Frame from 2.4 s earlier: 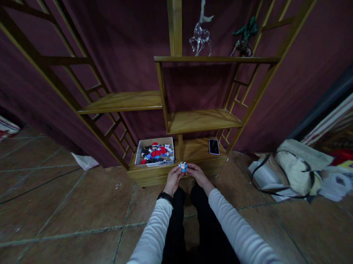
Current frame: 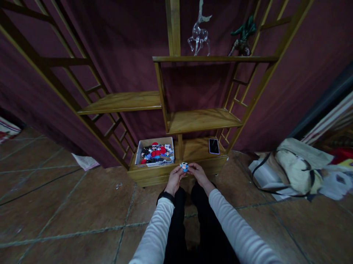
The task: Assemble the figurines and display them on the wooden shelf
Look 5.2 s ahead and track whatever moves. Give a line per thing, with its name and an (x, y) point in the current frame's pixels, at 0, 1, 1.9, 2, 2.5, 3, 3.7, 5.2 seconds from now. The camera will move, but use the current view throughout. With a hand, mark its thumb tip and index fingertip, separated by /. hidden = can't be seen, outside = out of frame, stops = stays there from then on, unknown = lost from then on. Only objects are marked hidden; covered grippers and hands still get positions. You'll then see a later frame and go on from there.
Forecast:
small blue and white figurine: (184, 167) (185, 167) (186, 167) (186, 167) (190, 165) (194, 167) (189, 166) (187, 166)
left hand: (184, 169)/(184, 166) (183, 171)/(182, 165) (184, 169)/(186, 166) (185, 169)/(186, 166) (189, 170)/(189, 168) (195, 173)/(193, 168) (191, 171)/(188, 164) (187, 170)/(186, 164)
right hand: (188, 168)/(189, 167) (191, 167)/(189, 165) (190, 167)/(189, 166) (191, 167)/(190, 166) (195, 170)/(192, 166) (199, 171)/(196, 168) (192, 167)/(190, 165) (191, 168)/(190, 167)

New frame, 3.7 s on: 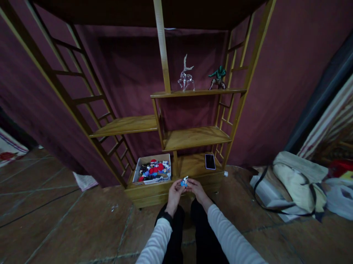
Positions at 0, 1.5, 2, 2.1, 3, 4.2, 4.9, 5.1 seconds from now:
small blue and white figurine: (184, 182) (182, 182) (181, 182) (179, 181) (168, 184) stops
left hand: (186, 187)/(183, 180) (182, 186)/(181, 181) (181, 187)/(179, 183) (180, 187)/(178, 183) (168, 190)/(166, 186) (167, 188)/(166, 183) (169, 190)/(166, 184) (170, 190)/(166, 184)
right hand: (187, 183)/(185, 181) (186, 184)/(185, 183) (184, 183)/(184, 182) (183, 183)/(183, 183) (172, 188)/(172, 186) (172, 186)/(172, 183) (173, 187)/(173, 185) (172, 188)/(171, 185)

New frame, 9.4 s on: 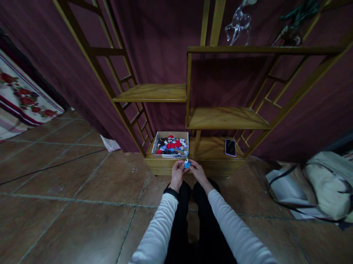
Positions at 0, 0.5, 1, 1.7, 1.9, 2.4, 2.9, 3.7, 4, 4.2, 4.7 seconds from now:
left hand: (185, 163)/(183, 163) (187, 164)/(186, 162) (186, 164)/(183, 163) (189, 166)/(187, 162) stops

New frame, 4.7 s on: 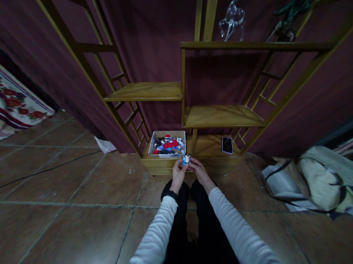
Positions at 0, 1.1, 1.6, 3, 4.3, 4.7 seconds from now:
small blue and white figurine: (186, 160) (188, 161) (189, 161) (202, 130) (192, 118) (193, 118)
left hand: (189, 165)/(185, 161) (188, 166)/(186, 161) (189, 167)/(186, 159) (199, 138)/(194, 130) (186, 162)/(184, 157) (184, 161)/(183, 157)
right hand: (191, 164)/(190, 159) (194, 162)/(192, 159) (192, 163)/(191, 159) (202, 132)/(201, 128) (192, 118)/(193, 117) unknown

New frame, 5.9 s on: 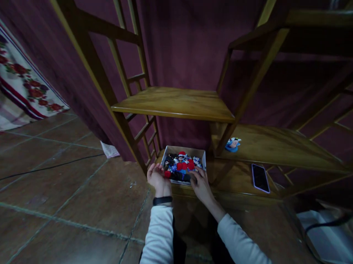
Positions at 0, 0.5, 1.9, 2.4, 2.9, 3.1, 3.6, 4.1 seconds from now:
left hand: (158, 168)/(154, 166) (153, 163)/(148, 160) (157, 158)/(155, 155) (155, 158)/(153, 155) stops
right hand: (193, 180)/(188, 173) (176, 170)/(172, 166) (188, 167)/(184, 163) (193, 171)/(187, 168) (193, 156)/(188, 155) (179, 160)/(174, 158) (189, 161)/(186, 158) (201, 177)/(196, 181)

